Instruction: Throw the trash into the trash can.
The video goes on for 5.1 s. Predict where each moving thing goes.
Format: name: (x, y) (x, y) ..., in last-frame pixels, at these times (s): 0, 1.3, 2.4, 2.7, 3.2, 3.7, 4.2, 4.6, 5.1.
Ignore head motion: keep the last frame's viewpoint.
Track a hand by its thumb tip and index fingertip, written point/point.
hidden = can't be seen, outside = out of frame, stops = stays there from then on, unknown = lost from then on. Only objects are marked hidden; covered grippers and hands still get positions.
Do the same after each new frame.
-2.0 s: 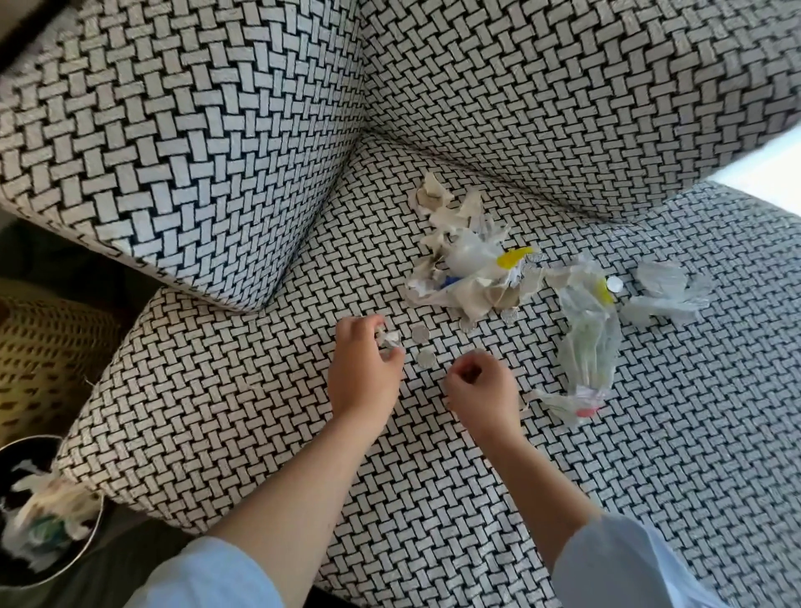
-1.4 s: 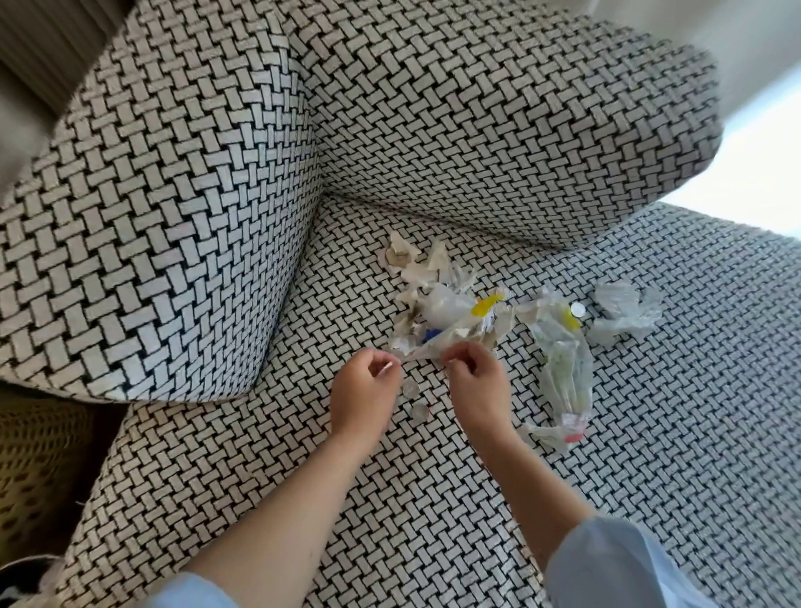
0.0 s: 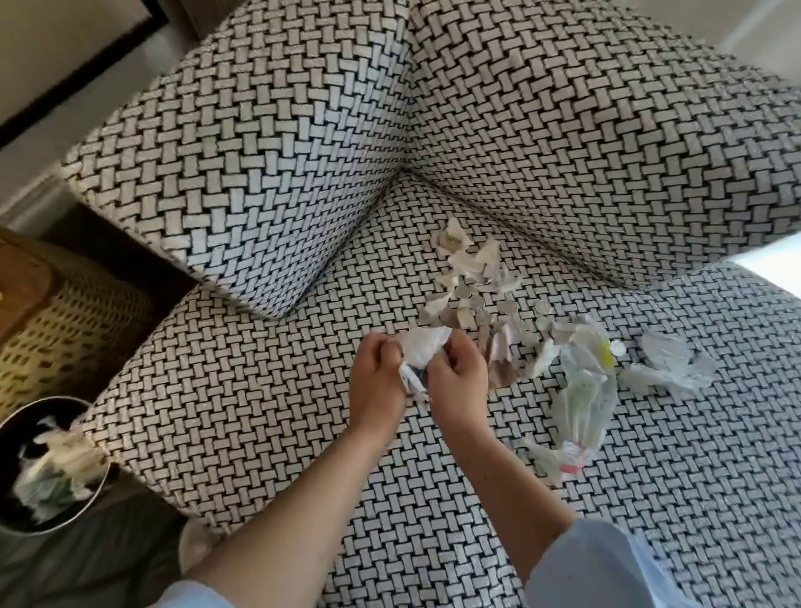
crumpled white wrapper with yellow patch: (421, 350) (55, 452) (57, 441) stops
brownish torn paper scraps: (503, 353) (503, 353) (503, 353) (503, 353) (473, 347) (466, 341) (467, 335) (466, 344) (345, 387)
left hand: (391, 342)/(403, 353) outside (304, 401)/(318, 404) (436, 407)/(433, 381) (446, 376)/(446, 335) (438, 374)/(449, 338) (440, 380)/(452, 339) (444, 388)/(453, 348) (312, 421)/(322, 418)
right hand: (438, 361)/(430, 360) (22, 457)/(27, 440) (378, 437)/(363, 424) (471, 412)/(478, 385) (462, 351)/(477, 325) (468, 347)/(474, 334) (470, 353)/(471, 340) (466, 370)/(462, 365) (348, 413)/(326, 420)

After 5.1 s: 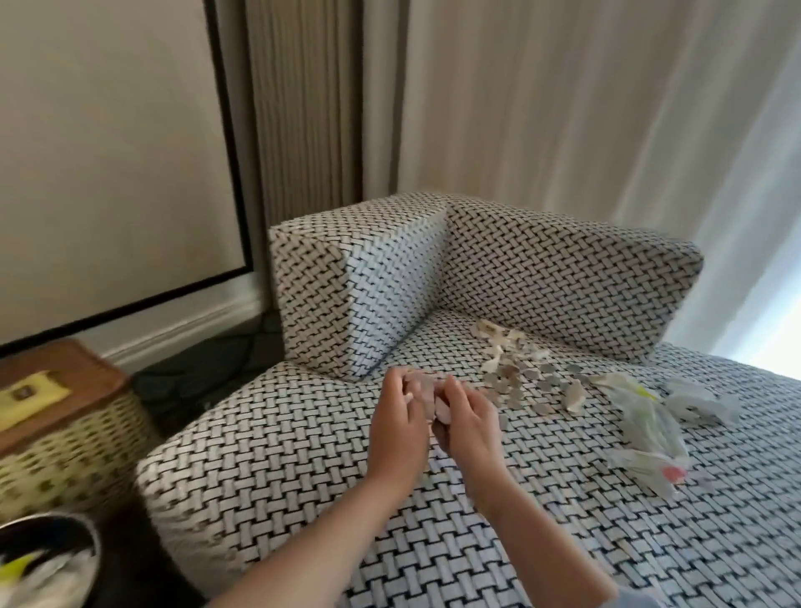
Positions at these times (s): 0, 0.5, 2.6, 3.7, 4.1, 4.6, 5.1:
brownish torn paper scraps: (428, 397) (93, 477) outside hidden hidden hidden hidden
left hand: (419, 377)/(427, 380) (6, 459)/(30, 479) outside (51, 491)/(69, 475) (286, 376)/(296, 371) (507, 379)/(514, 377) (519, 376)/(526, 363)
right hand: (448, 378)/(424, 399) (72, 447)/(20, 492) outside (101, 486)/(86, 479) (334, 396)/(321, 386) (559, 394)/(549, 381) (568, 390)/(568, 367)

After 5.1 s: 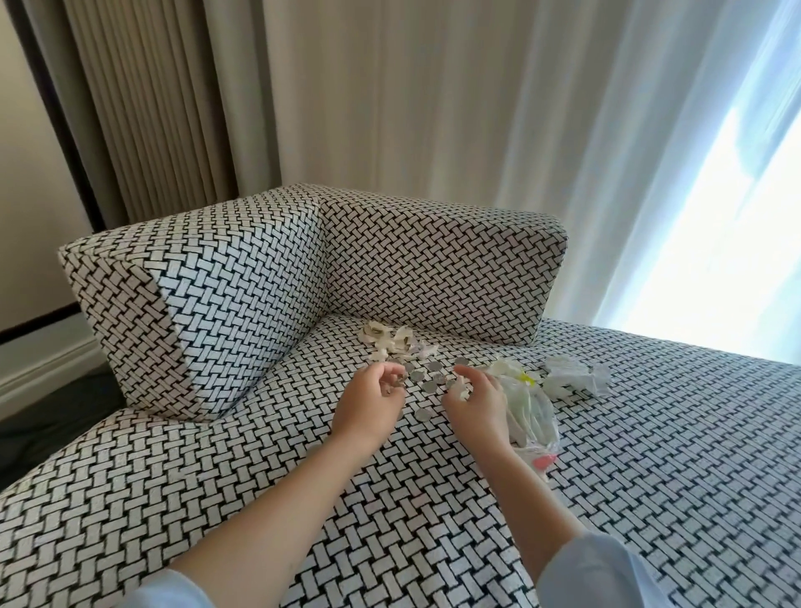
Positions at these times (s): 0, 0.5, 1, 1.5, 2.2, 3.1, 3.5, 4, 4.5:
small white paper scraps: (393, 377) (395, 366) (392, 364) (391, 368) (374, 381) outside outside outside hidden
left hand: (400, 384)/(407, 369) (403, 376)/(393, 350) (382, 366)/(393, 362) (375, 374)/(382, 367) (360, 384)/(364, 371) outside outside outside outside
right hand: (452, 391)/(453, 366) (448, 381)/(438, 364) (435, 368)/(430, 348) (411, 368)/(418, 368) (383, 380)/(375, 378) outside outside outside outside

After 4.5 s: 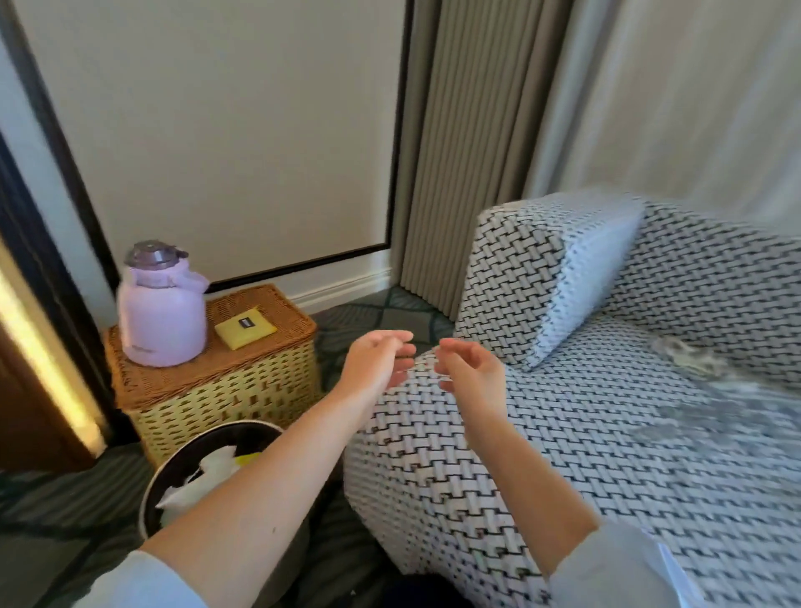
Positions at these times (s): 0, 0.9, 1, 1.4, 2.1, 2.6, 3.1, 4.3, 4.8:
cream torn paper scraps: (692, 359) (692, 359) (692, 359) (692, 359) (685, 374) (694, 386) (564, 352) (257, 492) (257, 492)
left hand: (394, 339)/(412, 334) (681, 369)/(694, 371) (685, 372)/(700, 368) (693, 369)/(675, 326) (672, 374)/(690, 359) (676, 385)/(686, 374) (541, 356)/(555, 356) (223, 464)/(223, 449) (259, 403)/(278, 390)
right hand: (443, 353)/(439, 344) (740, 398)/(743, 377) (739, 389)/(749, 372) (698, 373)/(741, 354) (689, 376)/(690, 369) (707, 391)/(704, 413) (564, 362)/(577, 382) (267, 467)/(251, 445) (306, 409)/(296, 393)

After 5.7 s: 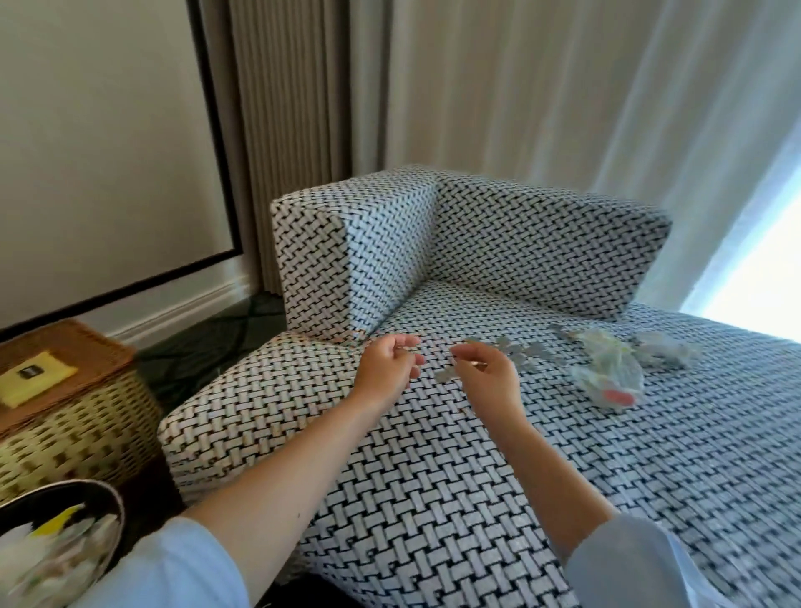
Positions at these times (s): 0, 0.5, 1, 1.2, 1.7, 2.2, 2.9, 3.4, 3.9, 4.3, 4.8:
folded paper scraps: hidden (483, 356) (485, 354) (487, 354) (489, 350) (486, 347) (551, 364) (435, 341) (148, 405) (33, 510) (25, 574)
left hand: (405, 351)/(418, 342) (475, 357)/(475, 340) (476, 358)/(475, 335) (473, 359)/(474, 337) (467, 355)/(473, 349) (470, 346)/(472, 356) (549, 360)/(550, 372) (431, 342)/(437, 342) (150, 409)/(159, 417) (7, 528)/(36, 515) outside/(23, 485)
right hand: (460, 365)/(450, 350) (494, 373)/(509, 341) (489, 364)/(489, 344) (490, 366)/(490, 348) (518, 351)/(512, 341) (525, 350)/(518, 349) (566, 355)/(536, 362) (450, 321)/(424, 336) (174, 377)/(145, 408) (40, 472)/(20, 514) (49, 477)/(35, 485)

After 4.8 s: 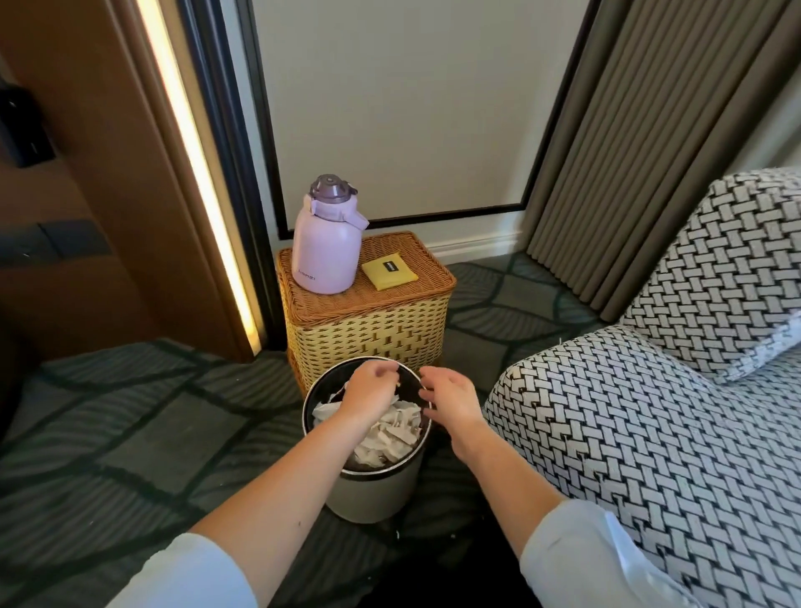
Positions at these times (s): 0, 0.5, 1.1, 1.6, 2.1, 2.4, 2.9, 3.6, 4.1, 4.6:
left hand: (393, 370)/(402, 362) (631, 345)/(653, 347) outside outside outside outside outside outside outside outside
right hand: (425, 369)/(416, 370) (708, 380)/(697, 361) outside outside outside outside outside outside outside outside

